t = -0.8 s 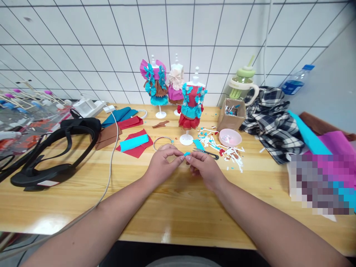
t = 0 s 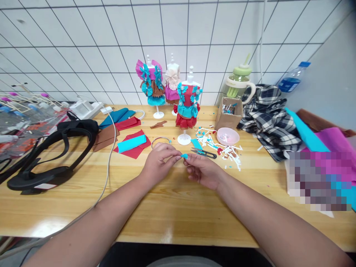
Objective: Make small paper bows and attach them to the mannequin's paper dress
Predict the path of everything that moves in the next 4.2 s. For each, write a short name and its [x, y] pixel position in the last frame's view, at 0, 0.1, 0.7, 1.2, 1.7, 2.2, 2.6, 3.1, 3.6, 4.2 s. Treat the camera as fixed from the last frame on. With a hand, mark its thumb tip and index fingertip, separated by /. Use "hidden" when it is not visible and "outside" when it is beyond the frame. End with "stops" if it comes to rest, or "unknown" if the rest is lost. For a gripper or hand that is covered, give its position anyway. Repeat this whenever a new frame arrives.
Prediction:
small turquoise paper piece: [185, 156] [187, 161] [186, 172] [186, 174] [184, 163] [182, 152] [186, 157] [188, 158] [184, 161] [181, 161]
left hand: [180, 156]/[182, 157] [179, 161]/[184, 160] [179, 169]/[186, 174] [181, 174]/[185, 175] [183, 165]/[180, 169] [181, 155]/[179, 160] [185, 159]/[184, 163] [185, 161]/[183, 163] [181, 161]/[180, 163] [181, 164]/[181, 165]
right hand: [184, 158]/[185, 160] [184, 161]/[184, 162] [188, 167]/[186, 169] [189, 170]/[187, 172] [187, 163]/[190, 168] [187, 163]/[188, 167] [183, 162]/[181, 154] [185, 160]/[187, 159] [186, 159]/[186, 158] [197, 155]/[196, 153]

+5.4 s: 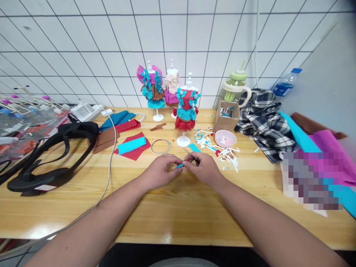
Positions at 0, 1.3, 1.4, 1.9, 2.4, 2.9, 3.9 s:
small turquoise paper piece: [180, 166] [179, 159] [180, 158] [183, 172] [184, 160] [178, 155] [181, 158]
black thread snips: [193, 156] [182, 161] [184, 161] [191, 165] [198, 153] [186, 158] [184, 161]
left hand: [184, 168]/[186, 167] [180, 161]/[180, 163] [180, 159]/[182, 160] [185, 177]/[181, 143] [183, 164]/[183, 161] [179, 156]/[177, 159] [181, 159]/[180, 162]
right hand: [184, 163]/[185, 164] [182, 162]/[185, 171] [185, 155]/[187, 165] [184, 166]/[181, 170] [186, 155]/[189, 157] [189, 154]/[187, 163] [184, 157]/[186, 169]

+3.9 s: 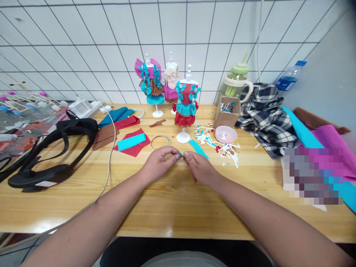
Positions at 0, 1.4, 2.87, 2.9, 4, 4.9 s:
left hand: [181, 155]/[180, 157] [178, 153]/[177, 157] [182, 157]/[180, 156] [182, 157]/[180, 156] [184, 158]/[182, 158] [185, 161]/[183, 160]
right hand: [184, 152]/[186, 165] [184, 154]/[186, 165] [188, 159]/[189, 156] [189, 159]/[188, 154] [185, 158]/[183, 156] [184, 159]/[184, 158]

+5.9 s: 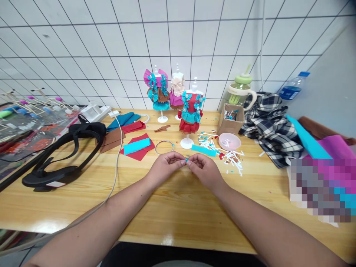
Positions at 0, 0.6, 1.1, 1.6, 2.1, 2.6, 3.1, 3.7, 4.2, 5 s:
small turquoise paper piece: [187, 159] [186, 161] [186, 158] [187, 160] [186, 160] [183, 163] [182, 166] [184, 165] [185, 163] [186, 163]
left hand: [187, 162]/[185, 161] [187, 163]/[185, 163] [191, 163]/[188, 165] [190, 165]/[186, 165] [190, 165]/[187, 164] [186, 165]/[185, 165] [182, 168]/[184, 168] [188, 170]/[188, 168] [187, 166]/[184, 167] [186, 164]/[184, 165]

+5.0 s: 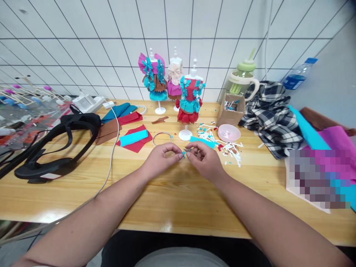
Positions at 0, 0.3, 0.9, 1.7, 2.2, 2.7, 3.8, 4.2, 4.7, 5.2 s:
left hand: [184, 155]/[181, 156] [184, 155]/[182, 157] [184, 156]/[183, 157] [186, 154]/[187, 154] [185, 152]/[185, 152] [186, 154]/[184, 154] [185, 149]/[182, 151] [179, 145]/[177, 146] [185, 155]/[183, 156] [184, 154]/[184, 156]
right hand: [187, 155]/[186, 150] [186, 156]/[185, 154] [187, 154]/[186, 154] [189, 153]/[189, 154] [186, 153]/[188, 154] [187, 154]/[188, 155] [184, 152]/[185, 153] [190, 152]/[189, 153] [188, 157]/[184, 157] [188, 156]/[185, 153]

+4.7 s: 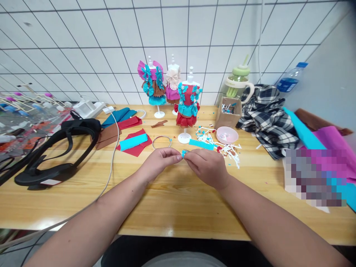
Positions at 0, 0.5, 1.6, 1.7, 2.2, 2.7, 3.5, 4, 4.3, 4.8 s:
small turquoise paper piece: [184, 154] [183, 153] [186, 154] [185, 155] [183, 159] [184, 160] [184, 159] [185, 155] [183, 158] [183, 161]
right hand: [188, 159]/[184, 160] [187, 159]/[185, 156] [185, 158]/[187, 159] [186, 160]/[187, 160] [188, 160]/[186, 162] [185, 159]/[184, 159] [186, 157]/[186, 157] [188, 155]/[187, 150] [186, 159]/[184, 157] [186, 159]/[186, 160]

